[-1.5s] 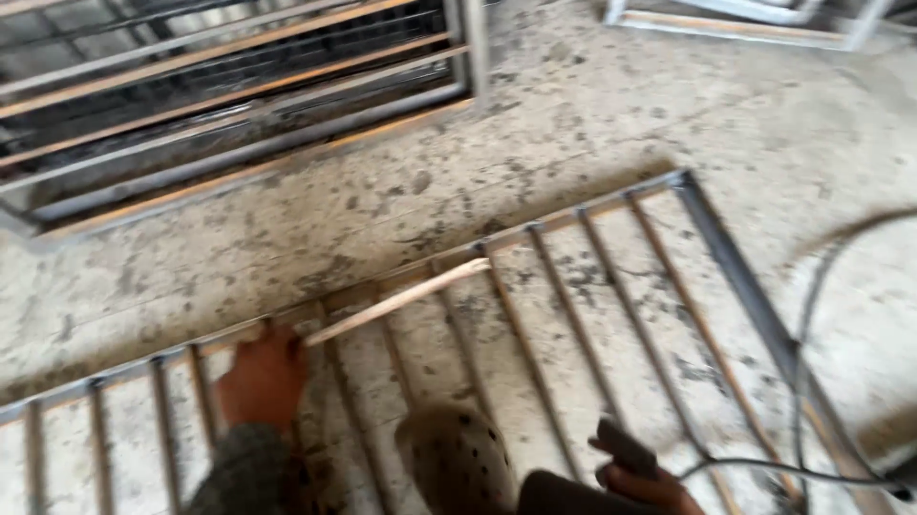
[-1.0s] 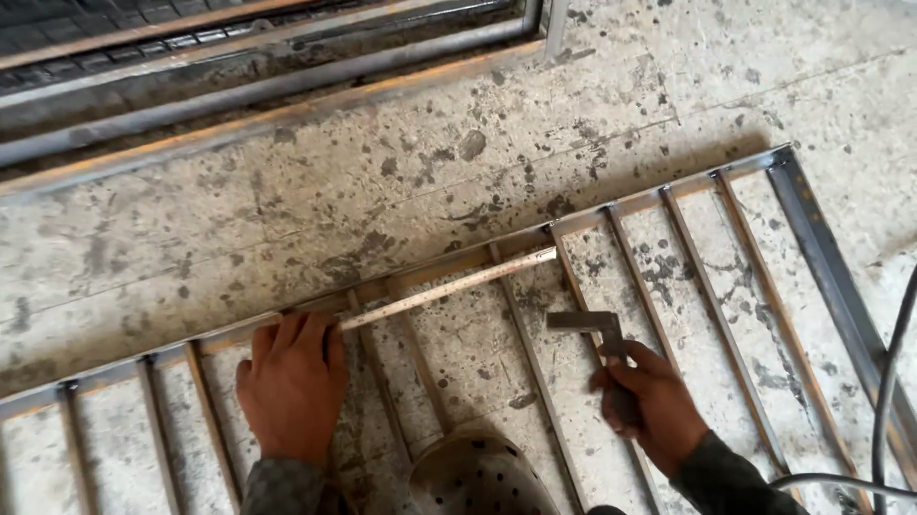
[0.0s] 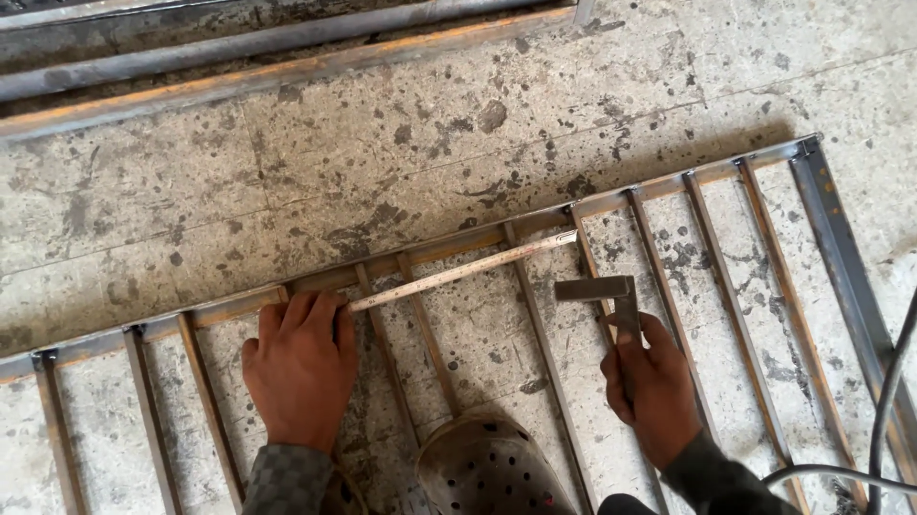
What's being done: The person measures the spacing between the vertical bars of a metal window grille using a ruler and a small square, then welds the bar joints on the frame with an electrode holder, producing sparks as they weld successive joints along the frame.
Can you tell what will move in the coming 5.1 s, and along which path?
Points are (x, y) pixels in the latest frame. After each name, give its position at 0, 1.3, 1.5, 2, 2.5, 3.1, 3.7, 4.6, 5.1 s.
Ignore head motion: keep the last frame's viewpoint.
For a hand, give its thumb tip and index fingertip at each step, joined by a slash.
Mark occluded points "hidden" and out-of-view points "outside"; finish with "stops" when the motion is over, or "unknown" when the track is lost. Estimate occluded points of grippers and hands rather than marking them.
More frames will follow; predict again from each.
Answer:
tape measure with white blade: (453, 273) (411, 278) (404, 275) (446, 275) (442, 267) (254, 441) (265, 405) (389, 316) (392, 319)
small L-shaped steel square: (616, 299) outside outside outside (618, 464) outside (437, 500) (463, 462) (480, 413)
left hand: (343, 309)/(333, 305) (273, 319)/(267, 315) (273, 331)/(264, 329) (332, 312)/(318, 302) (333, 299)/(318, 295) outside outside (267, 354)/(262, 358) (269, 360)/(263, 363)
right hand: (624, 341)/(602, 328) outside outside outside outside outside outside/(442, 492) (489, 497)/(458, 473) (516, 420)/(480, 397)

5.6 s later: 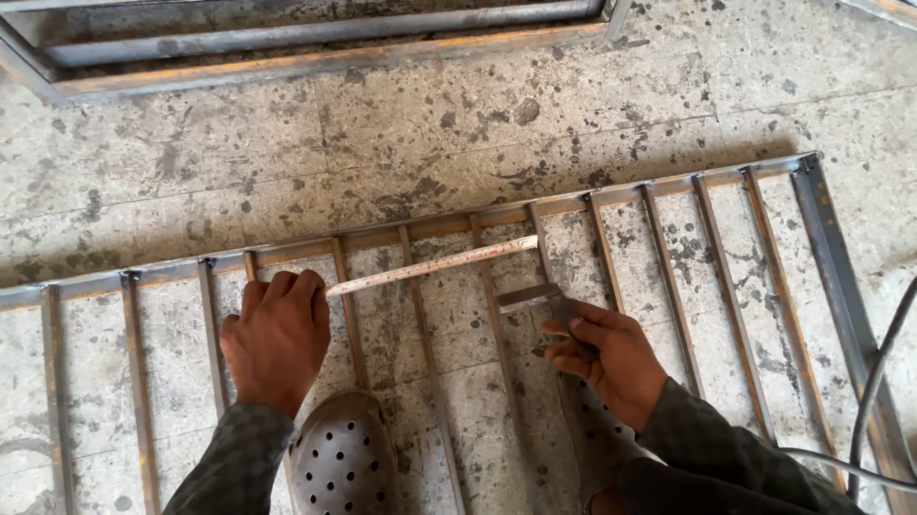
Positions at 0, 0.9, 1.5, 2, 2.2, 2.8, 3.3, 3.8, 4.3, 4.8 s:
tape measure with white blade: (424, 267) (396, 244) (179, 363) (241, 383) (277, 394) (334, 327) (326, 331) (346, 317) (351, 324) (409, 297)
small L-shaped steel square: (549, 300) (614, 285) (767, 394) (809, 412) (717, 404) (590, 359) (626, 383) (662, 469) (651, 306) (623, 308)
left hand: (320, 290)/(311, 294) (285, 309)/(280, 315) outside unknown
right hand: (585, 321)/(573, 304) (642, 328)/(617, 318) (793, 477)/(758, 425) outside/(778, 456) (749, 505)/(707, 443) (617, 431)/(588, 396) (654, 475)/(613, 400) outside/(647, 490) (673, 360)/(648, 335) (648, 352)/(626, 332)

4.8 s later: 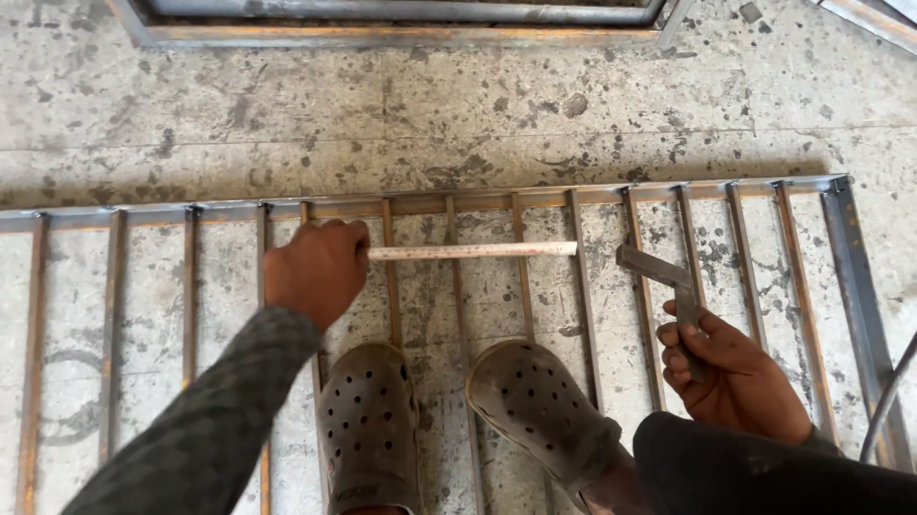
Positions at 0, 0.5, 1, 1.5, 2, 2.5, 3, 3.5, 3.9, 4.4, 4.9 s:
tape measure with white blade: (466, 250) (480, 250) (478, 246) (475, 247) (474, 254) (394, 255) stops
small L-shaped steel square: (673, 283) (659, 286) (475, 323) (500, 304) (451, 325) (450, 327) (429, 318) (426, 314) (430, 319) (434, 308) (406, 177)
left hand: (361, 249)/(359, 253) (378, 251)/(373, 252) (378, 252)/(369, 255) (374, 253)/(367, 253) (366, 254)/(359, 256) (281, 257)/(275, 260) (293, 261)/(284, 265) (294, 261)/(286, 265) (293, 263)/(286, 267) stops
right hand: (695, 326)/(672, 308) (672, 336)/(654, 314) (555, 365)/(503, 317) (554, 344)/(509, 299) (524, 357)/(471, 322) (533, 359)/(471, 322) (471, 350)/(423, 324) (467, 346)/(422, 318) (459, 349)/(418, 321) (459, 336)/(419, 308) (472, 170)/(403, 164)

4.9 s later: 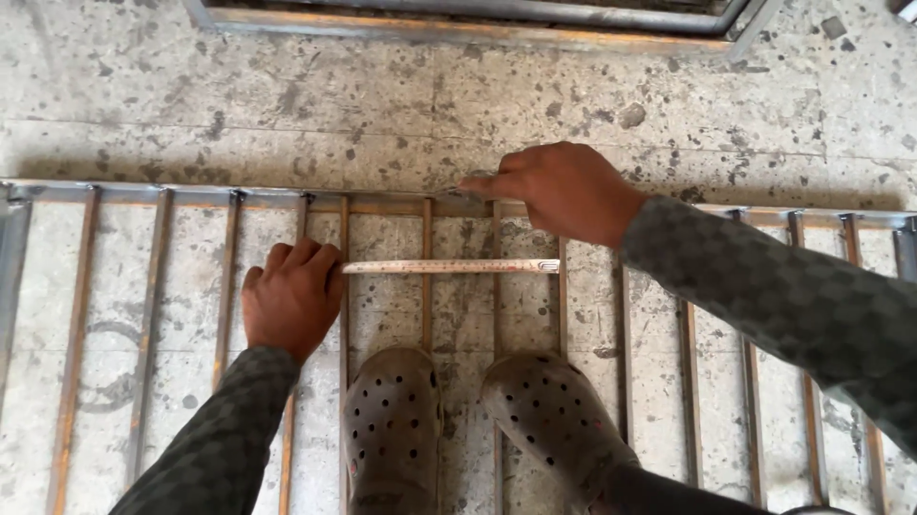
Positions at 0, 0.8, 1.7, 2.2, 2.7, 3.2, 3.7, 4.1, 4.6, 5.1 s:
tape measure with white blade: (444, 266) (441, 268) (439, 267) (440, 268) (439, 268) (441, 266) (427, 272) (240, 224) (376, 233) (384, 209)
small L-shaped steel square: (464, 190) (463, 194) (452, 196) (447, 205) (462, 189) (459, 189) (462, 189) (515, 159) (578, 147) (772, 231)
left hand: (339, 267)/(332, 267) (338, 269)/(331, 270) (336, 270)/(328, 270) (338, 270)/(329, 270) (335, 270)/(329, 268) (336, 268)/(329, 267) (312, 259)/(304, 264) (71, 234)/(66, 244) (258, 225)/(256, 229) (226, 226)/(226, 225)
right hand: (531, 189)/(462, 178) (517, 198)/(461, 186) (504, 191)/(462, 184) (497, 197)/(464, 200) (516, 196)/(467, 179) (503, 179)/(458, 173) (514, 183)/(465, 171) (566, 184)/(540, 148) (624, 184)/(610, 144) (808, 289)/(794, 250)

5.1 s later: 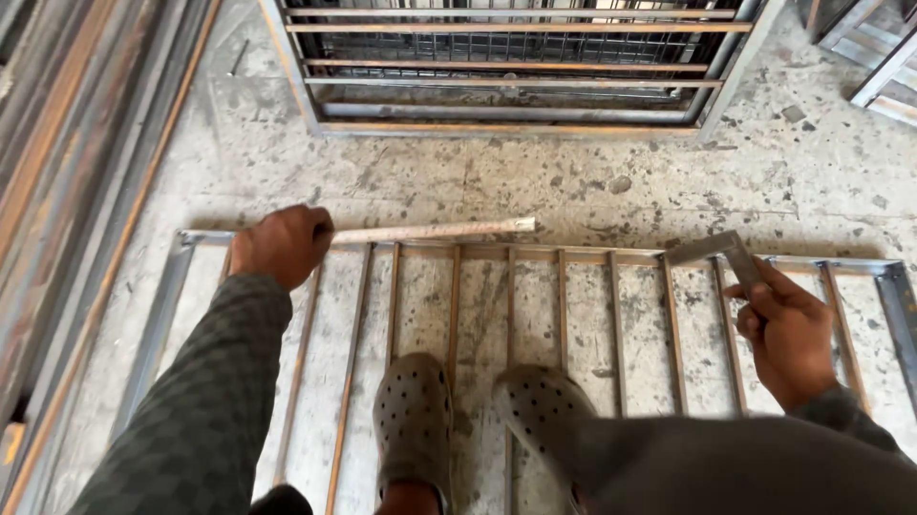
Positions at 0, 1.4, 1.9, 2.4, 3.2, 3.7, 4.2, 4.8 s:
tape measure with white blade: (427, 230) (421, 252) (422, 252) (421, 252) (420, 253) (421, 253) (417, 254) (328, 237)
small L-shaped steel square: (722, 250) (458, 338) (455, 335) (415, 316) (416, 320) (417, 322) (417, 314) (430, 343)
left hand: (326, 234)/(325, 236) (346, 244)/(343, 246) (346, 244)/(343, 247) (345, 247)/(344, 247) (345, 247)/(342, 250) (345, 248)/(343, 250) (338, 250)/(336, 253) (211, 235)/(213, 235)
right hand: (755, 293)/(743, 265) (515, 346)/(478, 322) (518, 349)/(474, 321) (453, 329)/(425, 314) (444, 334)/(423, 312) (436, 336)/(425, 316) (448, 327)/(428, 305) (461, 341)/(428, 323)

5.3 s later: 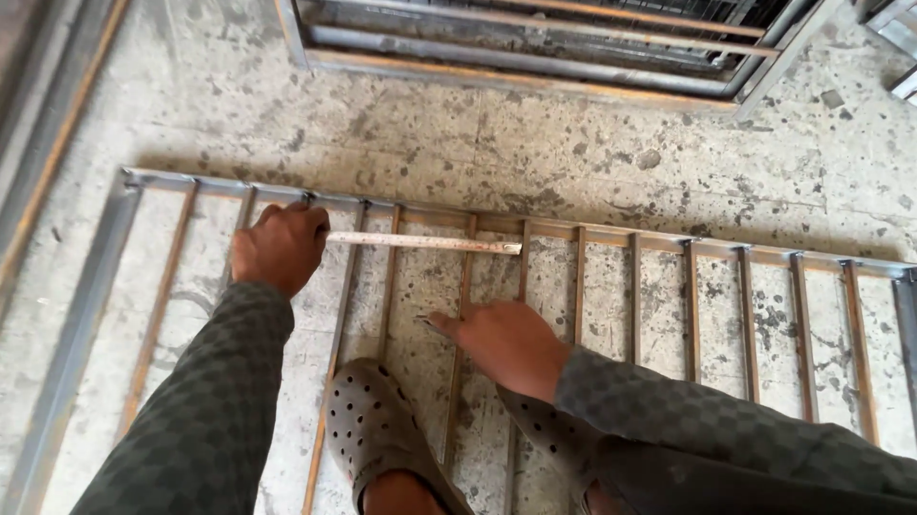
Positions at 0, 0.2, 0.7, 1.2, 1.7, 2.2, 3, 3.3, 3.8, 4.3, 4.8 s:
tape measure with white blade: (417, 242) (421, 239) (424, 241) (422, 239) (423, 239) (420, 240) (327, 244) (356, 236) stops
small L-shaped steel square: (430, 322) (431, 321) (429, 324) (423, 316) (413, 324) (417, 317) (400, 346) (363, 331) (334, 314) (341, 310) (349, 306)
left hand: (322, 227)/(318, 230) (330, 227)/(325, 230) (333, 228)/(327, 232) (332, 226)/(327, 230) (334, 227)/(327, 232) (329, 228)/(322, 233) (223, 231)/(223, 237) (259, 235)/(257, 238) stops
right hand: (479, 341)/(438, 309) (486, 342)/(437, 307) (485, 344)/(437, 314) (471, 339)/(425, 304) (457, 338)/(415, 312) (463, 334)/(420, 306) (459, 357)/(411, 335) (439, 345)/(377, 330) (354, 328)/(370, 336) (359, 310)/(362, 310) (404, 317)/(357, 289)

